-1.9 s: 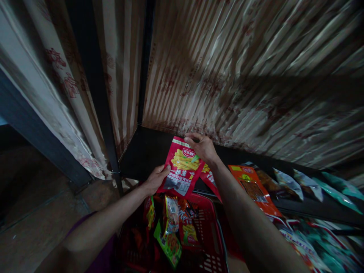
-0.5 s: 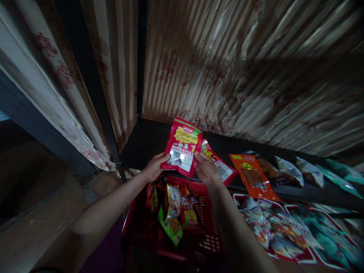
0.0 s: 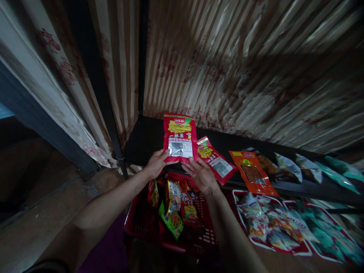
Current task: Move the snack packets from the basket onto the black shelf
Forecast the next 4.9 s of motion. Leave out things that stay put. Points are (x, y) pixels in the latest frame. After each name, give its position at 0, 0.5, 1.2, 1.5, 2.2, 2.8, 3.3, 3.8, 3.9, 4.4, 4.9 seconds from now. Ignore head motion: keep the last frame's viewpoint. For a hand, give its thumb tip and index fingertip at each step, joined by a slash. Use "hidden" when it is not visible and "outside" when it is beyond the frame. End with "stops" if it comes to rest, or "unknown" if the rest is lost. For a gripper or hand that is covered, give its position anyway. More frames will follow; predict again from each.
red snack packet with yellow sticks: (180, 139) (179, 140) (180, 138) (184, 139) (164, 121) (155, 116) stops
left hand: (172, 149)/(174, 149) (172, 149)/(174, 146) (171, 148)/(179, 144) (173, 153)/(177, 144) (153, 134)/(152, 127) (146, 128)/(146, 124) (146, 131)/(147, 128) stops

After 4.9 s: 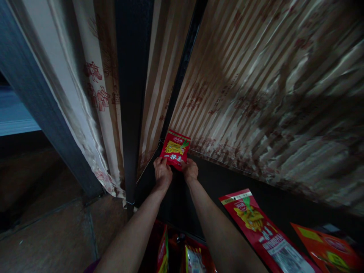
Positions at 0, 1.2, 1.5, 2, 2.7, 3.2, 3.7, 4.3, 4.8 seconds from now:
red snack packet with yellow sticks: (263, 231) (263, 231) (263, 231) (254, 231) (238, 261) (230, 264) (214, 240) (215, 240) (214, 234)
left hand: (166, 166)/(168, 158) (169, 168)/(169, 160) (170, 168)/(171, 161) (215, 226)/(225, 224) outside/(232, 271) (224, 224)/(214, 217) (204, 206)/(200, 212) (202, 210)/(199, 211) (206, 222)/(202, 219)
right hand: (183, 161)/(183, 160) (176, 162)/(178, 155) (186, 181)/(185, 171) (260, 223)/(273, 215) (251, 261)/(257, 262) outside/(257, 266) (257, 250)/(243, 239) (247, 218)/(246, 223) (245, 212)/(242, 211)

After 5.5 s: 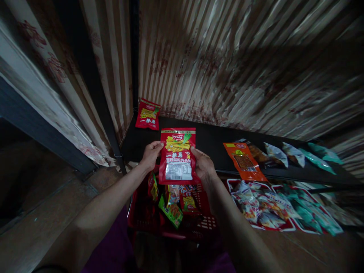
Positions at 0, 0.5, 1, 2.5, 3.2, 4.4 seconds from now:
red snack packet with yellow sticks: (178, 156) (181, 149) (175, 142) (181, 141) (187, 143) (170, 157)
left hand: (166, 143)/(164, 144) (172, 152)/(167, 154) (168, 147)/(165, 148) (176, 154)/(175, 156) (177, 155)/(185, 156) (163, 141)/(162, 140)
right hand: (189, 147)/(189, 149) (192, 144)/(190, 144) (188, 161)/(193, 160) (166, 165)/(185, 143) (180, 162)/(190, 143) unknown

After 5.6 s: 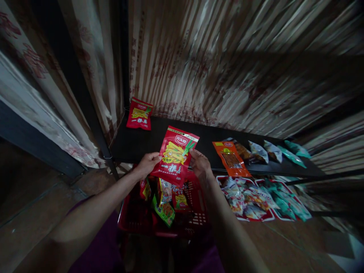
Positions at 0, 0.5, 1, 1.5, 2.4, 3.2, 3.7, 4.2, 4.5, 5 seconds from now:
red snack packet with yellow sticks: (175, 155) (177, 149) (168, 141) (171, 142) (151, 122) (139, 115) (139, 116) (138, 116) (139, 118) (139, 119)
left hand: (165, 158)/(164, 159) (167, 160)/(167, 158) (160, 151)/(160, 150) (165, 156)/(164, 148) (141, 132)/(140, 128) (130, 128)/(133, 124) (135, 133)/(135, 125) (140, 136)/(142, 127) stops
right hand: (188, 149)/(191, 150) (189, 143)/(191, 143) (177, 154)/(179, 153) (181, 155)/(184, 153) (160, 132)/(161, 132) (149, 124)/(149, 124) (150, 128)/(150, 128) (140, 116)/(140, 108) (132, 112)/(135, 105) (131, 113)/(135, 107)

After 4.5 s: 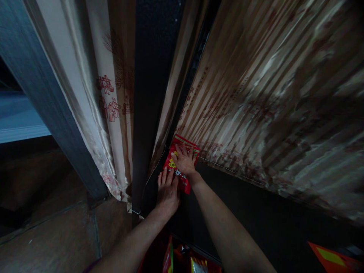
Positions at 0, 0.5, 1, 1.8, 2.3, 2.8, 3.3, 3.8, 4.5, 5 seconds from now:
red snack packet with yellow sticks: (168, 260) (168, 260) (168, 260) (168, 260) (161, 271) outside outside outside outside outside
left hand: (176, 189)/(179, 177) (176, 190)/(178, 177) (174, 189)/(177, 177) (192, 232)/(198, 229) outside unknown
right hand: (172, 154)/(176, 146) (170, 153)/(175, 147) (179, 159)/(180, 151) outside outside unknown

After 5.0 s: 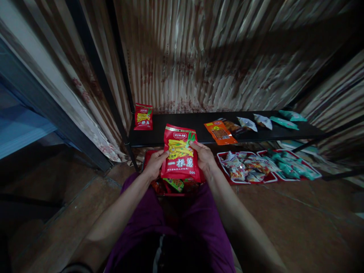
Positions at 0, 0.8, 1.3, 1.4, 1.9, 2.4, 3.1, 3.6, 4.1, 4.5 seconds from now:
red snack packet with yellow sticks: (180, 154) (167, 144) (171, 143) (172, 142) (170, 147) (171, 158) (177, 149) (169, 146) (169, 146) (170, 153)
left hand: (171, 151)/(171, 154) (163, 148)/(163, 149) (165, 150)/(165, 150) (164, 148)/(164, 148) (160, 141)/(161, 143) (158, 136)/(157, 135) (159, 132)/(157, 127) (158, 135)/(166, 136) (156, 139)/(165, 138) (157, 133)/(158, 134)
right hand: (188, 143)/(190, 143) (183, 158)/(188, 159) (187, 158)/(191, 160) (187, 159)/(192, 161) (186, 163)/(189, 168) (191, 168)/(194, 173) (195, 161)/(199, 165) (178, 170)/(174, 163) (190, 162)/(189, 161) (186, 166)/(188, 166)

